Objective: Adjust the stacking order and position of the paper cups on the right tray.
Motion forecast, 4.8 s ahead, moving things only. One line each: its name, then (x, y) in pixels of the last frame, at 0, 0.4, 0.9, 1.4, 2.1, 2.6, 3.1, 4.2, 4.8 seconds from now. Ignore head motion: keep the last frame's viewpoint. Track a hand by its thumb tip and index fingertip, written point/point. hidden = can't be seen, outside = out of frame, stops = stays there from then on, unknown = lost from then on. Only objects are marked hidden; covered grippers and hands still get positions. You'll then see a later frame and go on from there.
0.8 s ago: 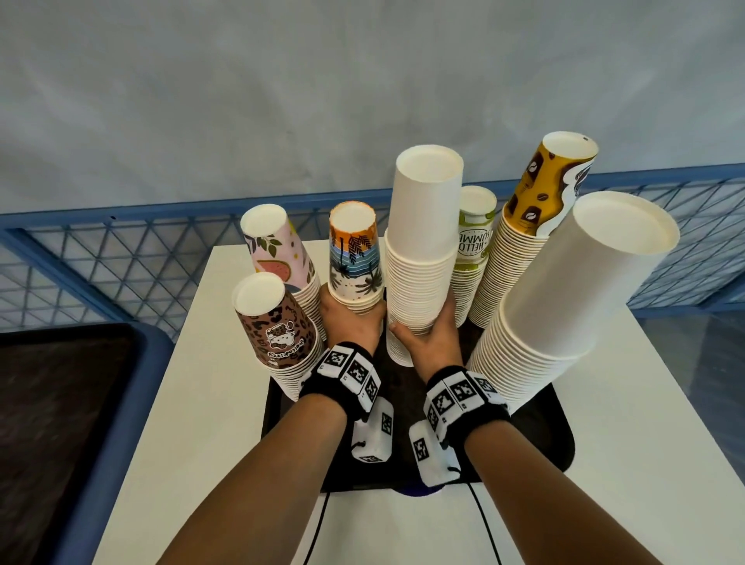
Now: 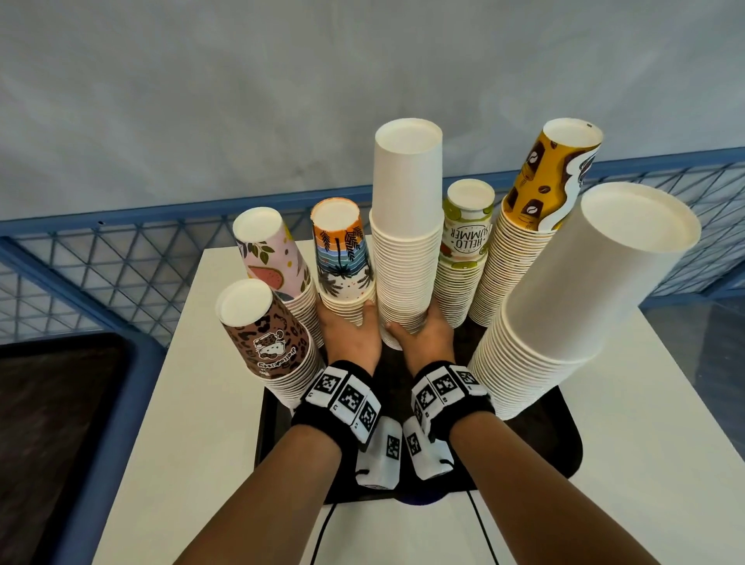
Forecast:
leopard-print paper cup stack: (272, 347) (272, 347) (272, 347) (272, 347) (326, 335) (341, 326) (347, 328) (347, 332) (351, 324)
wide white paper cup stack: (573, 305) (573, 305) (573, 305) (573, 305) (556, 321) (539, 320) (476, 324) (249, 388) (251, 337)
left hand: (367, 301)/(321, 293) (361, 302)/(322, 312) (366, 315)/(341, 319) (384, 374)/(344, 379) (360, 353)/(304, 321) (374, 339)/(316, 308) (373, 363)/(313, 320) (321, 418)/(251, 371) (312, 376)/(251, 337)
right hand: (388, 324)/(424, 290) (391, 323)/(424, 297) (396, 323)/(420, 312) (459, 440)/(469, 429) (485, 378)/(555, 334) (473, 383)/(533, 329) (431, 397)/(480, 333) (347, 380)/(391, 317) (333, 362)/(376, 305)

